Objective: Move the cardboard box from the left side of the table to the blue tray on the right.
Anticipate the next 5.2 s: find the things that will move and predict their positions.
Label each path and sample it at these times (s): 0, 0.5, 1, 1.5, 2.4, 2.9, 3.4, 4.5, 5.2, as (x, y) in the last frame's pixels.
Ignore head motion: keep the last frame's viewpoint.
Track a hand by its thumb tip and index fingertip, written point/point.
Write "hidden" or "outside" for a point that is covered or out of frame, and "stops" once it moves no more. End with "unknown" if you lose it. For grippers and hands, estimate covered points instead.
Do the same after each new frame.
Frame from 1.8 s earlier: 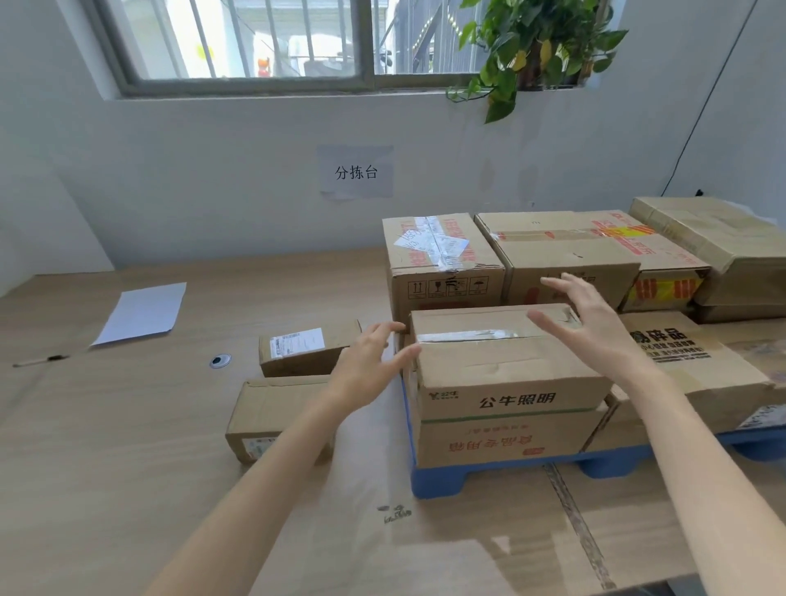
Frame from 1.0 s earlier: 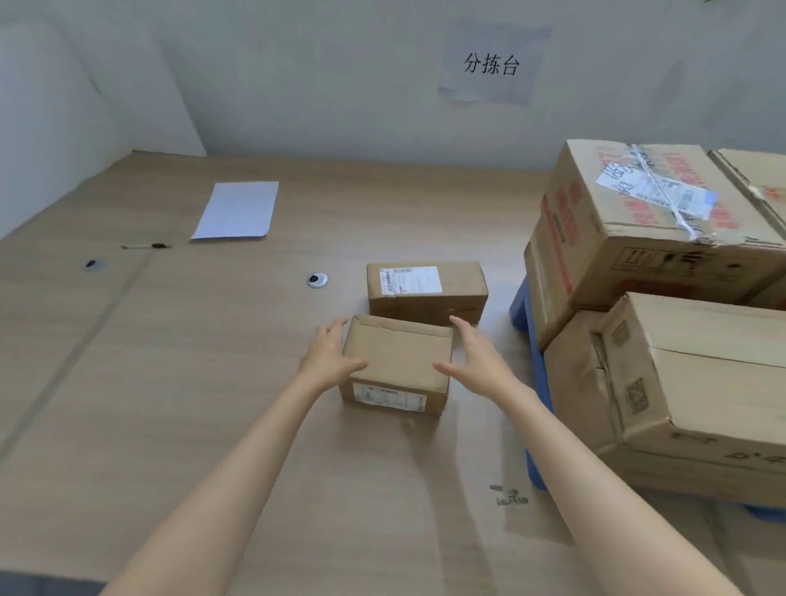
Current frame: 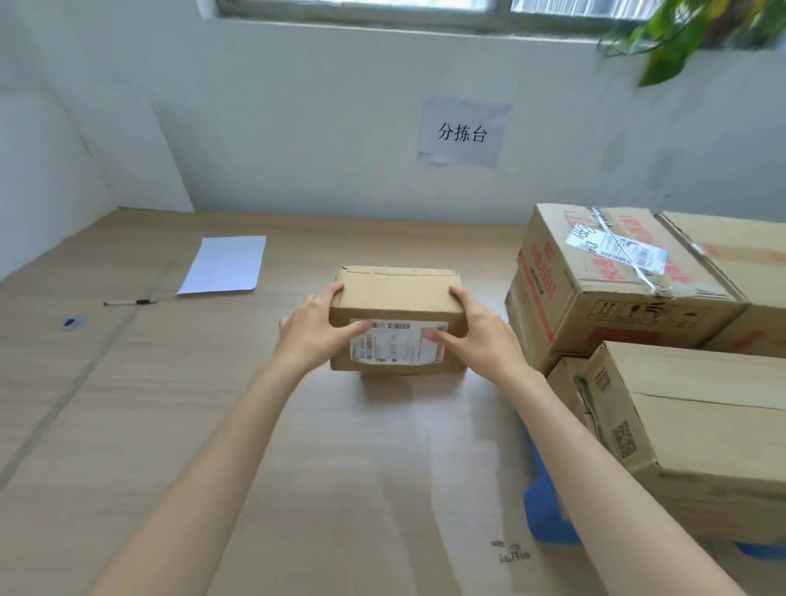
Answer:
small cardboard box with white side label: (398, 318) (649, 209) outside outside outside outside outside stops
long cardboard box with white top label: (411, 372) (411, 372) (411, 372) (411, 372) (411, 372) (411, 372) (411, 372) (413, 339) (411, 338)
left hand: (369, 320)/(342, 280) (598, 213)/(549, 150) outside outside outside outside outside (376, 346)/(359, 327) (385, 353)/(363, 322)
right hand: (425, 328)/(452, 284) (698, 232)/(754, 161) outside outside outside outside outside (454, 348)/(456, 318) (441, 352)/(453, 316)

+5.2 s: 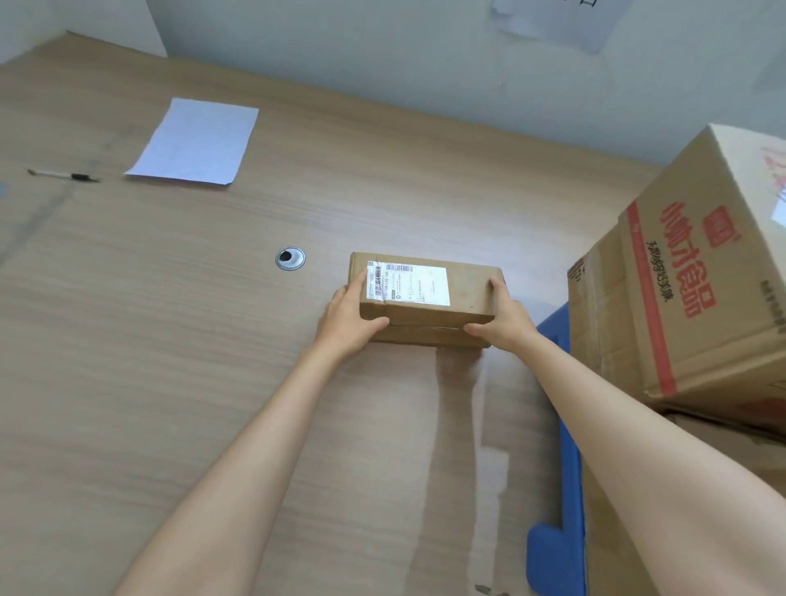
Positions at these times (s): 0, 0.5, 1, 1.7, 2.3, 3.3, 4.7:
long cardboard box with white top label: (426, 299) (399, 175) outside hidden outside outside outside
left hand: (387, 317)/(362, 266) (336, 171)/(286, 105) outside unknown
right hand: (464, 326)/(491, 277) (475, 179)/(520, 123) outside unknown

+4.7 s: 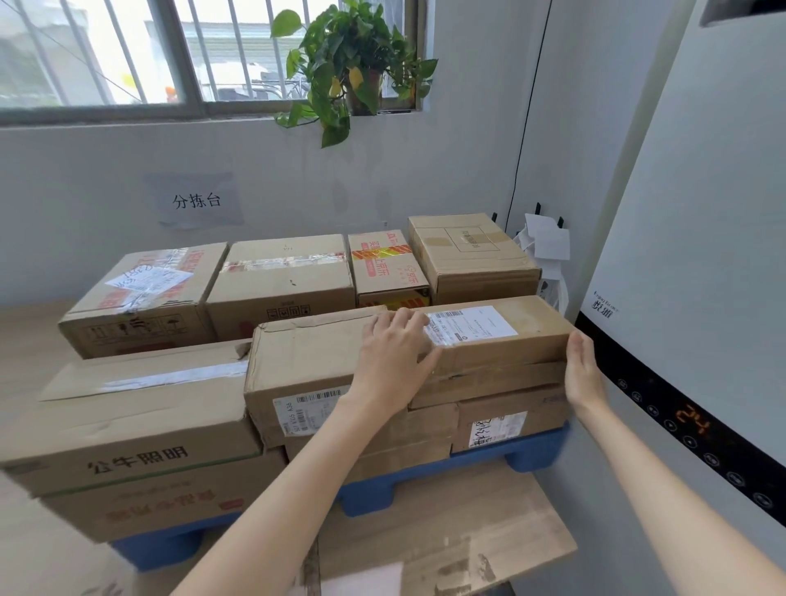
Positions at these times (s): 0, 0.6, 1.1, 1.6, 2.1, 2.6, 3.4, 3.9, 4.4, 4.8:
long cardboard box with white top label: (489, 348) (477, 345) (473, 343) (475, 341) (473, 344) (476, 342) (485, 334) stops
left hand: (440, 340)/(428, 314) (486, 390)/(508, 332) (476, 387)/(504, 330) (476, 387)/(503, 329) (479, 388)/(503, 333) (496, 369)/(509, 319) (249, 356)/(251, 318) (44, 403)/(59, 365) (53, 523)/(63, 458) (96, 518)/(89, 447)
right hand: (578, 334)/(568, 327) (562, 416)/(583, 375) (558, 413)/(571, 387) (521, 393)/(559, 401) (515, 386)/(571, 401) (508, 386)/(556, 404) (393, 437)/(386, 442) (213, 480)/(213, 487) (181, 524)/(245, 506) (188, 524)/(247, 499)

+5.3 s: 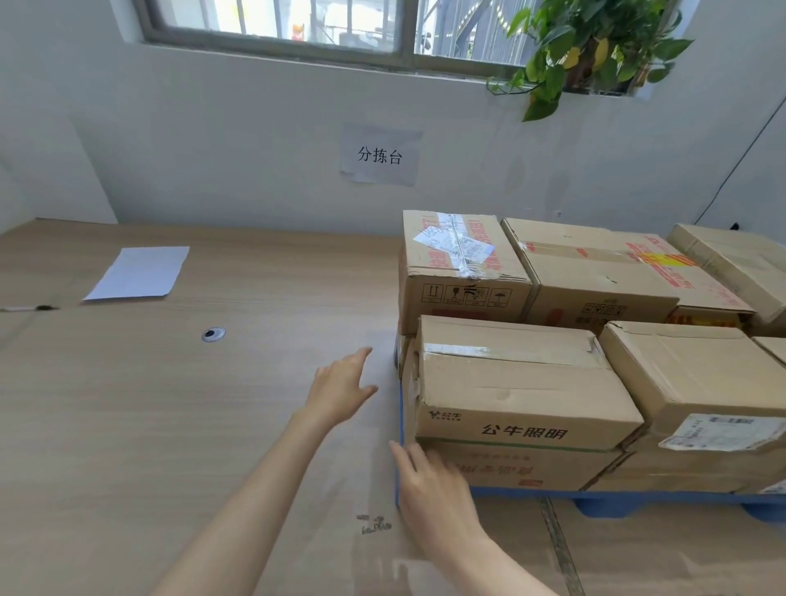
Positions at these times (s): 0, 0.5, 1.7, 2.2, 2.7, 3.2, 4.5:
left hand: (376, 381)/(366, 342) (418, 345)/(401, 294) (424, 323)/(409, 273) (463, 252)/(452, 214) (641, 298)/(642, 260) (745, 296)/(722, 258) (724, 309)/(727, 291)
right hand: (421, 528)/(403, 479) (437, 452)/(416, 452) (492, 287)/(493, 261) (603, 295)/(615, 246) (671, 304)/(664, 270) outside outside

